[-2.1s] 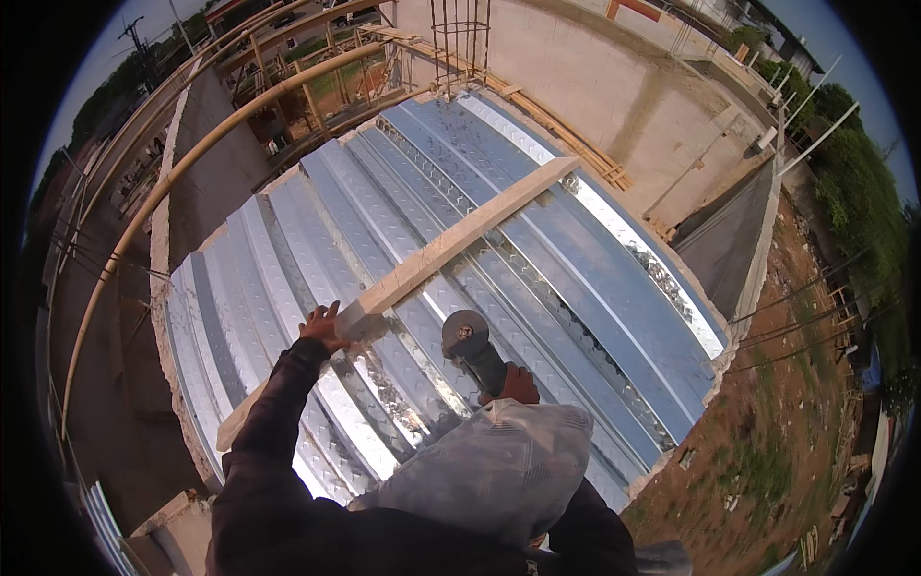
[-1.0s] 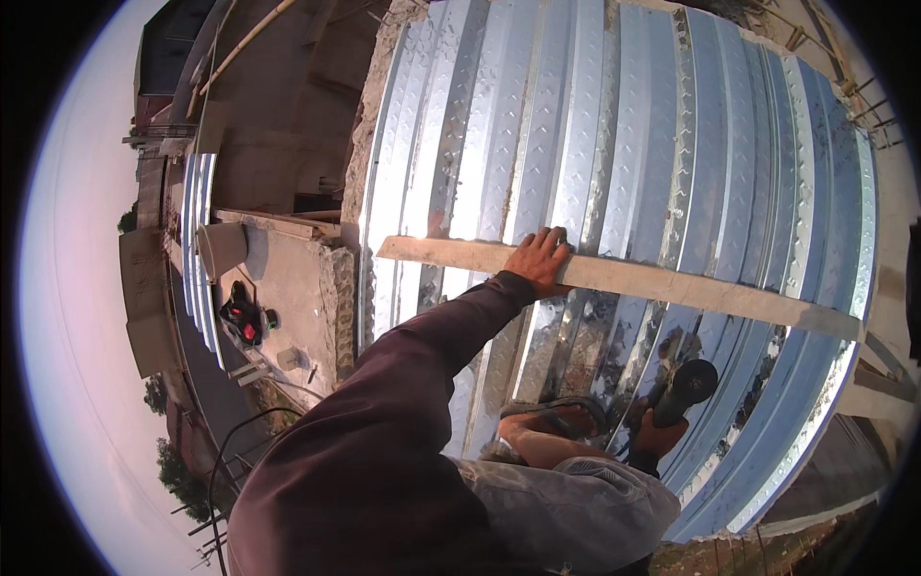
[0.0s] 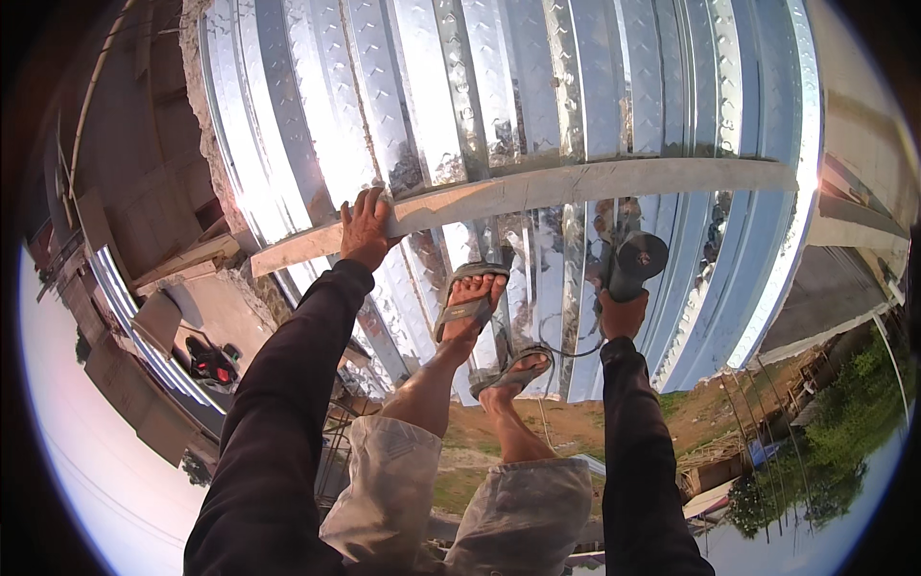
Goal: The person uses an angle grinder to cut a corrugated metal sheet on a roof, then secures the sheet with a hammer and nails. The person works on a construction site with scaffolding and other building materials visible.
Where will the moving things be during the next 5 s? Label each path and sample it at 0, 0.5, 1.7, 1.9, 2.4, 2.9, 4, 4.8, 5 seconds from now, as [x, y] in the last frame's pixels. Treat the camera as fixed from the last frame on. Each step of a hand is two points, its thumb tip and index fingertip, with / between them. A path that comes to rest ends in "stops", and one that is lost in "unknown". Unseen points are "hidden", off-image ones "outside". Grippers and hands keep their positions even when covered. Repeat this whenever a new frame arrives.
angle grinder: [632, 269] [624, 298] stops
long wooden plank: [518, 192] [226, 373] stops
bunch of nails: hidden hidden [164, 318] [164, 318] [164, 318] [164, 318] [164, 318] [181, 293] [182, 292]
left hand: [401, 235]/[387, 205] [377, 326]/[355, 288] [461, 517]/[467, 511] [418, 498]/[430, 494] [250, 495]/[251, 495] [230, 462]/[231, 464] [167, 408]/[166, 401] [156, 407]/[157, 405] [155, 408]/[156, 406]
right hand: [603, 290]/[630, 289] [619, 331]/[647, 329] unknown

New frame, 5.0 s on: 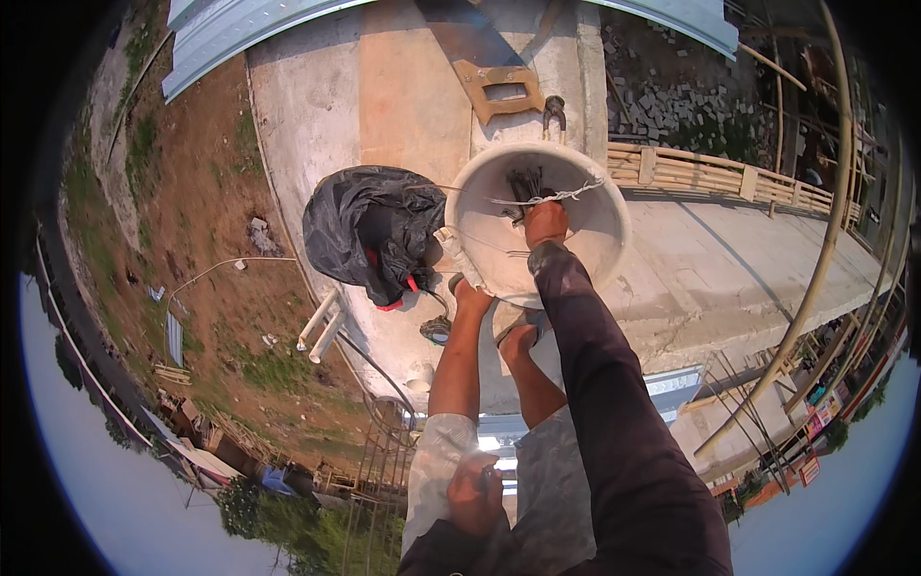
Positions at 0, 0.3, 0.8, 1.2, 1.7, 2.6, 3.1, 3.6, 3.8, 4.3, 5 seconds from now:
bunch of nails: [528, 190] [551, 226] [522, 371] [521, 452] hidden hidden hidden hidden outside outside [636, 492]
left hand: [496, 472]/[492, 463] [493, 461]/[491, 453] [535, 371]/[549, 367] [508, 418]/[519, 418] [581, 517]/[549, 500] unknown
right hand: [530, 206]/[534, 209] [546, 214]/[547, 220] [528, 382]/[527, 377] [530, 465]/[537, 435] outside [517, 491]/[517, 485] [462, 487]/[469, 481] [429, 486]/[416, 480] [426, 491]/[410, 485] [459, 574]/[445, 561] [453, 406]/[439, 403]

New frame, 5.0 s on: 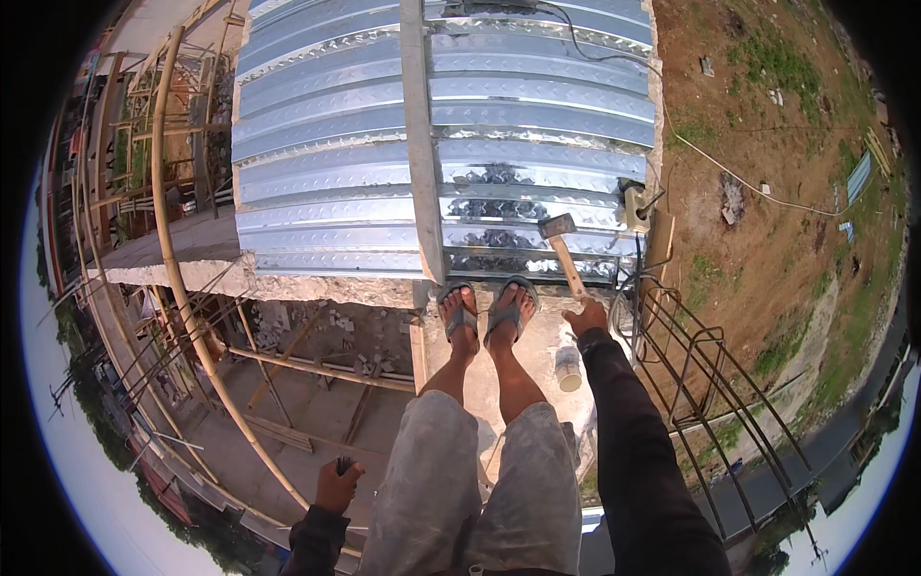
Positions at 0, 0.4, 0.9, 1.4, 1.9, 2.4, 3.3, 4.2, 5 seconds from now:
angle grinder: [492, 6] [492, 6] [492, 6] [492, 6] [492, 6] outside [579, 149] [563, 143] [584, 120]
wooden-handled hatchet: [564, 255] [567, 246] [603, 292] [640, 226] [509, 3] outside [594, 150] [598, 140] [592, 16]
bunch of nails: [344, 465] [353, 478] [314, 373] [289, 246] [249, 225] hidden hidden [255, 146] [262, 70]
left hand: [362, 467]/[359, 477] [364, 477]/[359, 482] [367, 421]/[361, 423] [293, 253]/[286, 261] [261, 231]/[253, 238] [434, 104]/[426, 106] [453, 85]/[451, 73] [267, 143]/[262, 147] [273, 66]/[260, 74]
right hand: [562, 313]/[581, 304] [560, 272]/[573, 270] [582, 317]/[589, 323] [615, 274]/[630, 242] [507, 42]/[525, 28] [493, 5]/outside [554, 171]/[581, 179] [572, 152]/[570, 173] [574, 31]/[577, 41]

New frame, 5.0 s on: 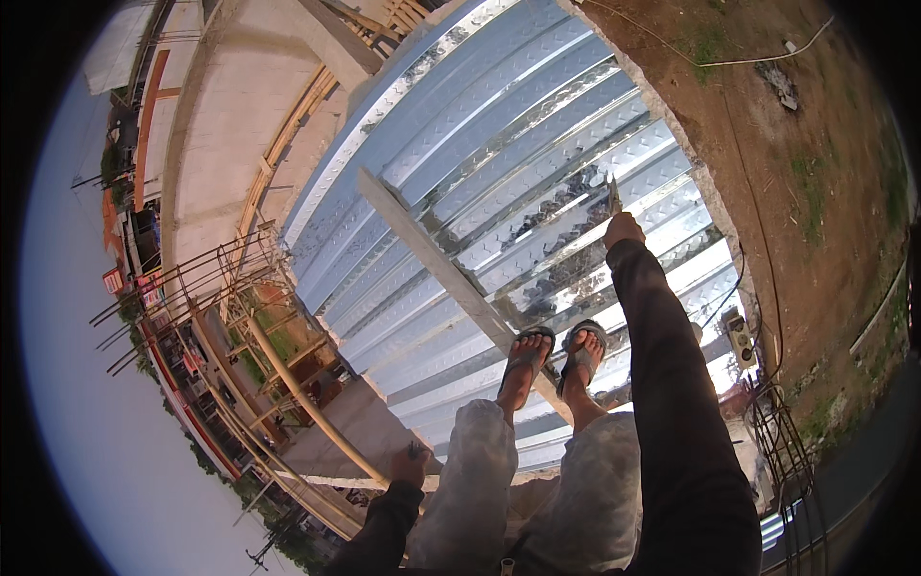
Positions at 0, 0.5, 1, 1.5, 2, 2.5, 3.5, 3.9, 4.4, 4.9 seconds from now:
wooden-handled hatchet: [616, 204] [612, 213] [618, 220] [637, 140] [644, 87] [640, 117] [623, 173] stops
bunch of nails: [416, 449] [456, 214] [531, 165] [533, 155] [545, 164] [551, 146] [524, 152] hidden hidden hidden
steel nail: hidden hidden hidden hidden hidden hidden hidden [599, 115] [620, 81] [623, 90]
left hand: [425, 451]/[419, 455] [462, 220]/[455, 212] [525, 173]/[520, 156] [526, 166]/[527, 149] [533, 161]/[536, 158] [540, 159]/[541, 161] [518, 146]/[520, 140] [593, 105]/[601, 98] [624, 81]/[624, 81] [622, 89]/[627, 80]
right hand: [609, 222]/[616, 225] [606, 235]/[615, 236] [612, 250]/[620, 242] [642, 153]/[640, 158] [638, 113]/[649, 98] [625, 129]/[633, 130] [601, 178]/[619, 191] [601, 176]/[620, 189] [601, 179]/[618, 193] [612, 183]/[621, 191]

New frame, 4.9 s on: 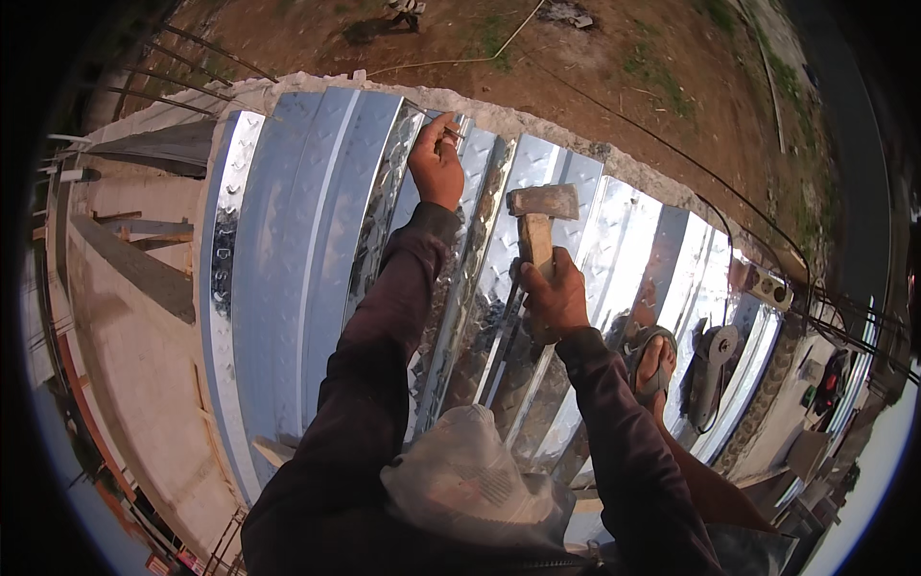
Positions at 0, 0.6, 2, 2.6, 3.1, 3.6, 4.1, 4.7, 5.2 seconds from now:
wooden-handled hatchet: [537, 235] [538, 235] [552, 117] [508, 81] [559, 73] [505, 129] [558, 190] [562, 256] [565, 255]
steel nail: [452, 132] [457, 121] [470, 124] [468, 127] [471, 126] [484, 126] [484, 139] [389, 271] [403, 268]
left hand: [450, 132]/[447, 115] [461, 121]/[462, 121] [465, 130]/[472, 118] [461, 130]/[464, 125] [465, 132]/[470, 123] [467, 130]/[471, 127] [482, 150]/[484, 143] [399, 269]/[387, 264] [395, 330]/[385, 325]
right hand: [526, 267]/[541, 264] [529, 263]/[542, 257] [511, 168]/[534, 153] [501, 135]/[526, 120] [506, 134]/[535, 126] [506, 167]/[528, 157] [542, 235]/[558, 237] [546, 287]/[551, 286] [546, 282]/[552, 284]

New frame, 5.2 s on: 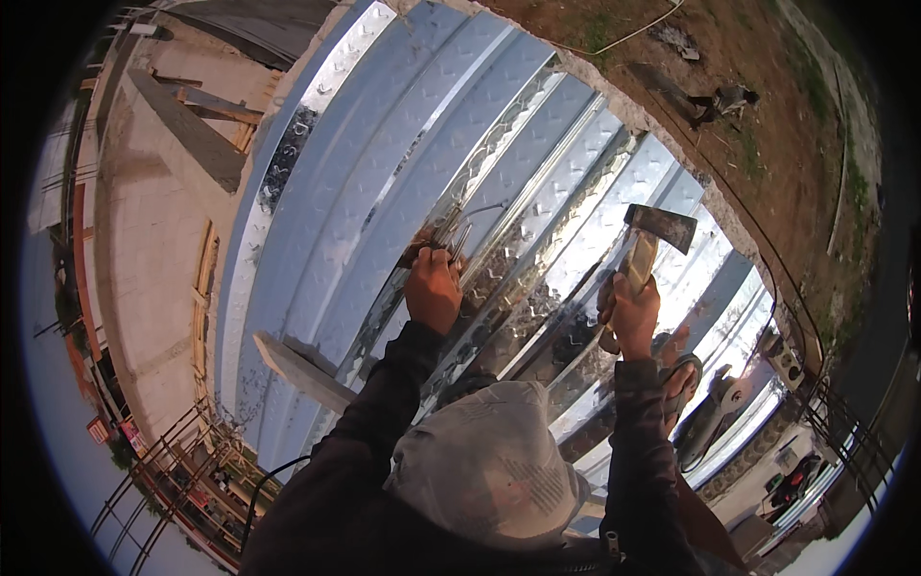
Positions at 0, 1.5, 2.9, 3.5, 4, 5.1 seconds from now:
wooden-handled hatchet: [642, 256] [643, 194] [651, 130] [663, 138] [620, 148] [816, 211]
steel nail: hidden [597, 102] [615, 107] [593, 101] stops
left hand: [453, 266]/[446, 258] [591, 104]/[593, 102] [596, 114]/[606, 110] [580, 137]/[578, 107] [549, 177]/[548, 139] [547, 177]/[546, 141]
right hand: [617, 273]/[620, 278] [626, 225]/[640, 214] [648, 165]/[666, 167] [643, 180]/[665, 168] [606, 187]/[614, 188] [702, 134]/[700, 145]

